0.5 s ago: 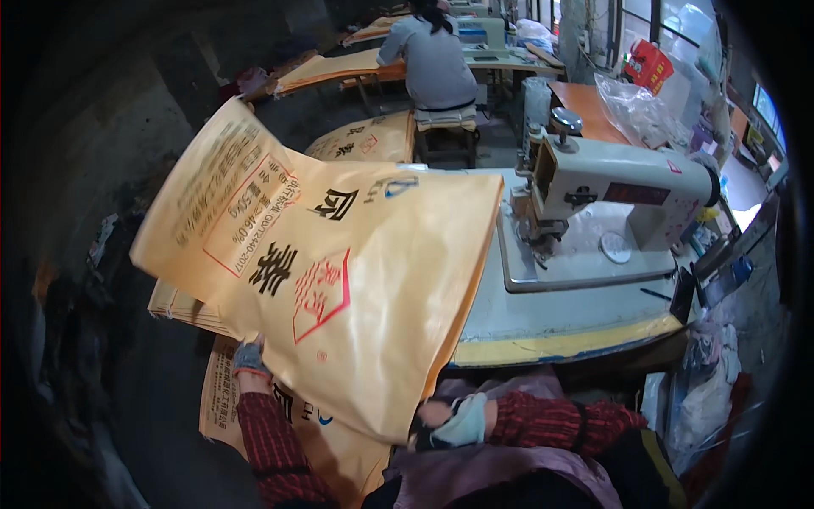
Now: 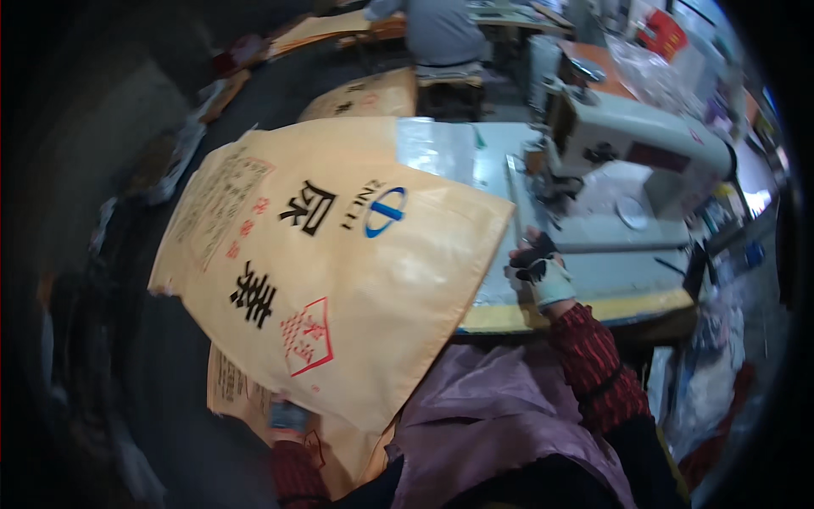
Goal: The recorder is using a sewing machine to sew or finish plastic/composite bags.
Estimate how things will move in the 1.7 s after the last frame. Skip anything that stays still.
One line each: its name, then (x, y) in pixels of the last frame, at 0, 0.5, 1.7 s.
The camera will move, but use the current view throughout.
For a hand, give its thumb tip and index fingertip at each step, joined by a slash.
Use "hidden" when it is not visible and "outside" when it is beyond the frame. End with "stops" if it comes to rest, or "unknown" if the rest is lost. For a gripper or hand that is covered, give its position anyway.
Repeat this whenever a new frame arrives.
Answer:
tan printed urea bag: (324, 261) (288, 295) (293, 401)
left hand: (278, 393)/(286, 378) (292, 461)/(290, 462) outside
right hand: (524, 244)/(526, 229) (466, 310)/(468, 305) (414, 347)/(419, 349)

